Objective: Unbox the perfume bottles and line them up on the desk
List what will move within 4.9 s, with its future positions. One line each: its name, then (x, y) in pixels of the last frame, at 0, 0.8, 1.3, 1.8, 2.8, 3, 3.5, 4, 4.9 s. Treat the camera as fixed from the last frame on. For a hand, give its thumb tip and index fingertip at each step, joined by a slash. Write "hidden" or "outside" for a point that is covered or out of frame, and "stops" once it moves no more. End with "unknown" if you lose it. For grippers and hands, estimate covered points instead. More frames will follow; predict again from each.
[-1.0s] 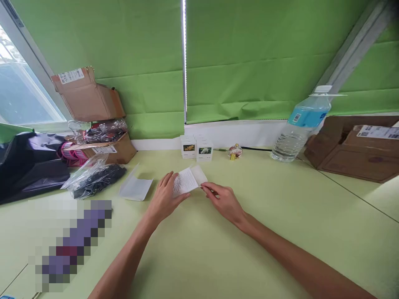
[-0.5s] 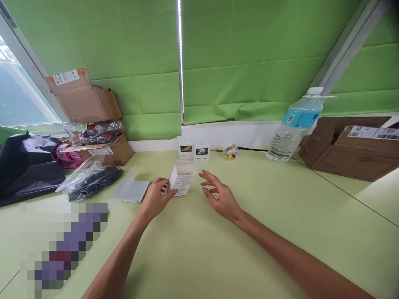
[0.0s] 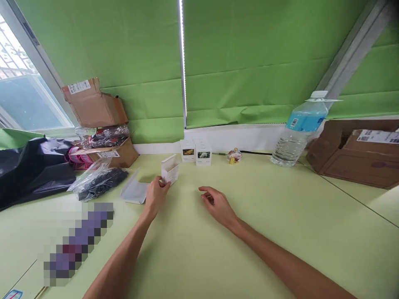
empty white perfume box: (170, 170) hidden hidden hidden (141, 150) stops
white perfume box with green picture: (204, 155) (204, 155) (204, 155) (204, 155) (204, 155) (204, 156) (206, 178) (208, 193) (208, 193)
right hand: (204, 197)/(199, 190) (202, 196)/(197, 195) (201, 194)/(198, 194) (200, 193)/(198, 194) (204, 195)/(197, 194) (205, 195)/(198, 195) (221, 181)/(215, 178) (216, 192)/(210, 181) (212, 194)/(213, 182)

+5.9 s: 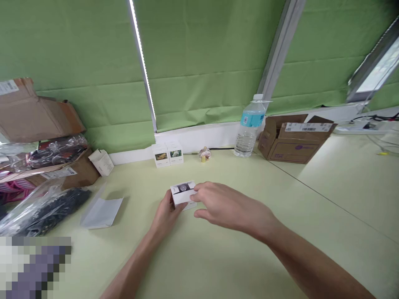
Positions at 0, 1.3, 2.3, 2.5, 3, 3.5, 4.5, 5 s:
white perfume box with green picture: (184, 196) (186, 198) (180, 199) (183, 202) (179, 193) (180, 195) (178, 195) (175, 192)
left hand: (186, 202)/(182, 193) (178, 201)/(183, 189) (181, 205)/(168, 187) (184, 211)/(182, 207) (168, 206)/(174, 192) (167, 206)/(174, 195) (167, 206)/(174, 196) (162, 202)/(168, 193)
right hand: (199, 211)/(198, 207) (196, 180)/(199, 190) (185, 194)/(192, 203) (187, 195)/(196, 204) (187, 193)/(187, 198) (192, 199)/(190, 201) (191, 199)/(190, 202) (186, 193)/(182, 194)

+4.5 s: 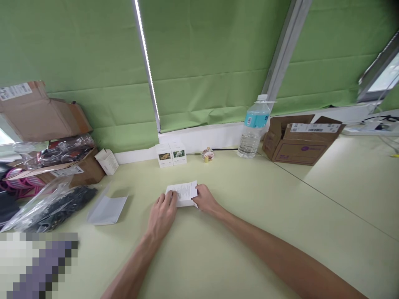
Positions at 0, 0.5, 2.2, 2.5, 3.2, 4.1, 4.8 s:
white perfume box with green picture: (181, 194) (178, 192) (165, 199) (163, 194) (154, 190) (152, 186) (151, 187)
silver perfume cap: hidden hidden hidden (201, 184) (201, 186) (211, 181) hidden
left hand: (170, 205)/(177, 195) (165, 201)/(171, 192) (177, 211)/(171, 186) (171, 200)/(161, 180) (163, 194)/(150, 171) (158, 190)/(145, 174) (198, 207)/(192, 189)
right hand: (194, 199)/(193, 202) (190, 193)/(185, 194) unknown

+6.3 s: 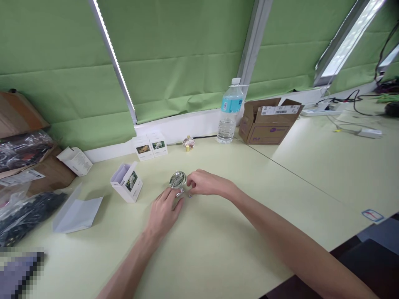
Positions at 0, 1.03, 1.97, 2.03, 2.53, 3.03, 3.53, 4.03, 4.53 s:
round glass perfume bottle: (178, 180) (176, 181) (176, 181) (176, 180) (176, 181) (176, 180) (181, 170) (192, 148) (191, 147)
silver perfume cap: (180, 193) (172, 193) stops
left hand: (181, 199)/(182, 193) (174, 195)/(173, 191) (174, 196)/(173, 192) stops
right hand: (190, 194)/(189, 189) (185, 192)/(183, 197) unknown

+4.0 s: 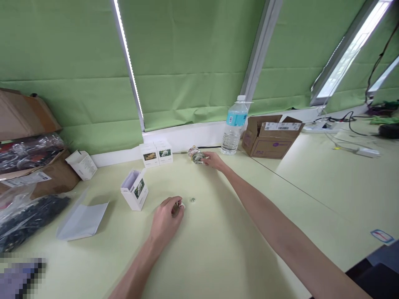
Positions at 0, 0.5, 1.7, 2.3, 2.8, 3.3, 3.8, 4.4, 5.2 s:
white perfume box with green picture: (135, 190) (135, 190) (135, 190) (135, 190) (135, 190) (135, 190) (135, 190) (137, 186) (166, 193)
silver perfume cap: (180, 204) (181, 204) (181, 204) (173, 196) (204, 161) (204, 163) hidden hidden hidden
small shiny bottle fitting: (193, 200) (193, 200) (200, 164) hidden hidden hidden hidden hidden hidden
white folded card insert: (130, 180) (130, 180) (130, 180) (130, 180) (130, 180) (130, 180) (130, 180) (137, 179) (168, 187)
left hand: (182, 207)/(184, 203) (182, 207)/(184, 202) (181, 207)/(183, 202) (175, 202)/(173, 197) (177, 200)/(174, 198) (178, 201)/(175, 199) (168, 198)/(169, 192) (144, 191)/(136, 186) (156, 201)/(158, 190)
right hand: (203, 160)/(199, 157) (204, 162)/(204, 160) (201, 167)/(198, 163) (171, 205)/(177, 204) (204, 164)/(204, 166) (204, 165)/(205, 168) (197, 163)/(200, 168) (181, 167)/(184, 173) (172, 179)/(166, 182)

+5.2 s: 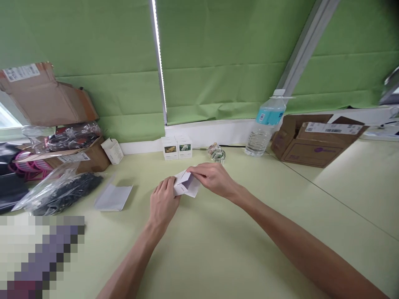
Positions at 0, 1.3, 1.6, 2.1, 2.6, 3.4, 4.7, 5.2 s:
white perfume box with green picture: (184, 185) (192, 197) stops
white folded card insert: (188, 180) (223, 168) (219, 173) (199, 181) (152, 166) (95, 181) (114, 190) (112, 194)
left hand: (175, 191)/(177, 181) (195, 197)/(179, 170) (194, 192)/(185, 175) (191, 190)/(190, 181) (152, 177)/(148, 168) (92, 191)/(90, 182) (105, 194)/(110, 188) (93, 198)/(103, 188)
right hand: (194, 172)/(187, 175) (230, 147)/(224, 147) (225, 148)/(221, 149) (209, 156)/(209, 162) (203, 161)/(199, 162) (198, 171)/(195, 172) (198, 173)/(195, 174) (198, 174)/(196, 175)

